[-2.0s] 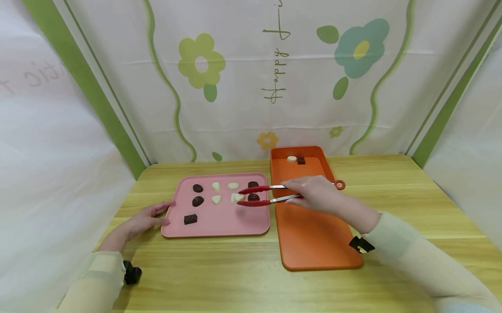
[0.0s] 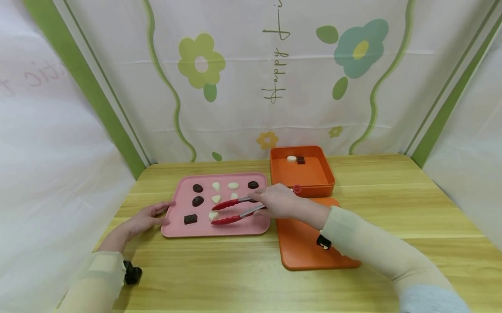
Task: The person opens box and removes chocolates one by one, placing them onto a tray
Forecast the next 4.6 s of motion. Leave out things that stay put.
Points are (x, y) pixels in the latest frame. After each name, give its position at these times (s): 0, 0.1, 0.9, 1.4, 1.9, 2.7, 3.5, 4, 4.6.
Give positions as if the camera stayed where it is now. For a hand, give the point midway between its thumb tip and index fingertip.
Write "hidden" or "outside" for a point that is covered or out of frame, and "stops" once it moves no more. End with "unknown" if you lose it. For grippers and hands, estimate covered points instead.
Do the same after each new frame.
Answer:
red-tipped metal tongs: (250, 206) (253, 206) (296, 196) (322, 180) (336, 168) (331, 160) (330, 163) stops
right hand: (252, 209) (254, 209) (297, 199) (327, 184) (340, 171) (332, 162) (335, 170) (334, 171) (333, 167)

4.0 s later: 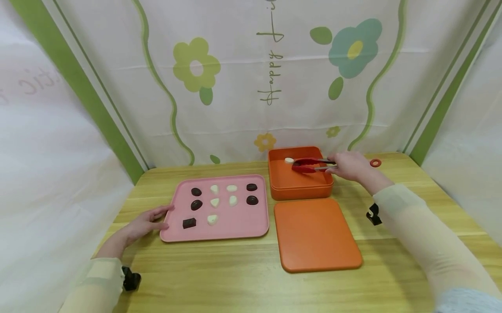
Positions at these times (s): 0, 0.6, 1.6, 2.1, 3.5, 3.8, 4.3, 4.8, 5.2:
red-tipped metal tongs: (328, 164) (328, 165) (318, 185) (299, 201) (270, 209) (272, 210) (296, 200) (321, 180) (328, 169)
dark square chocolate: (296, 164) (294, 162) (276, 181) (255, 201) (234, 216) stops
right hand: (331, 171) (330, 167) (323, 190) (303, 203) (270, 211) (274, 213) (297, 203) (324, 184) (331, 172)

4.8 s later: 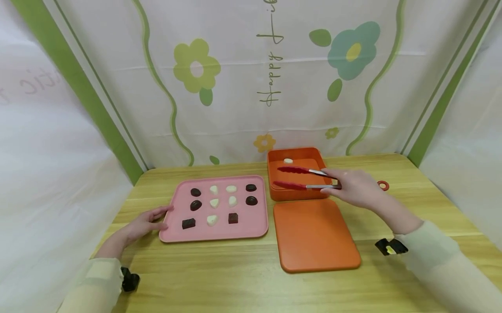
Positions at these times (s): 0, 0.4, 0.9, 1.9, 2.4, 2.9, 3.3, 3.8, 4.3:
red-tipped metal tongs: (320, 180) (327, 170) (327, 164) (320, 164) (320, 165) (326, 165) (328, 168) (329, 178) (319, 195)
white oval chocolate: (288, 161) (288, 161) (288, 161) (288, 161) (287, 162) (289, 162) (287, 163) (282, 171) (270, 192)
right hand: (323, 185) (330, 173) (329, 165) (321, 167) (323, 169) (327, 167) (329, 170) (331, 181) (322, 199)

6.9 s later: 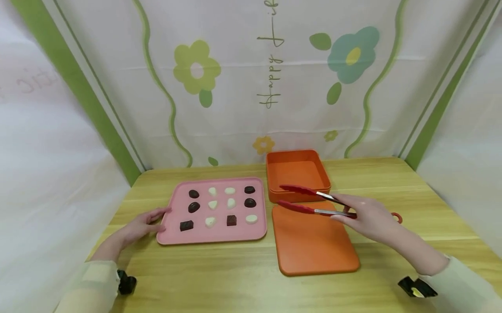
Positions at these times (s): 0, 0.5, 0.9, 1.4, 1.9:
red-tipped metal tongs: (329, 205) (351, 193) (361, 183) (363, 188) (360, 190)
right hand: (333, 210) (356, 197) (367, 187) (366, 191) (364, 193)

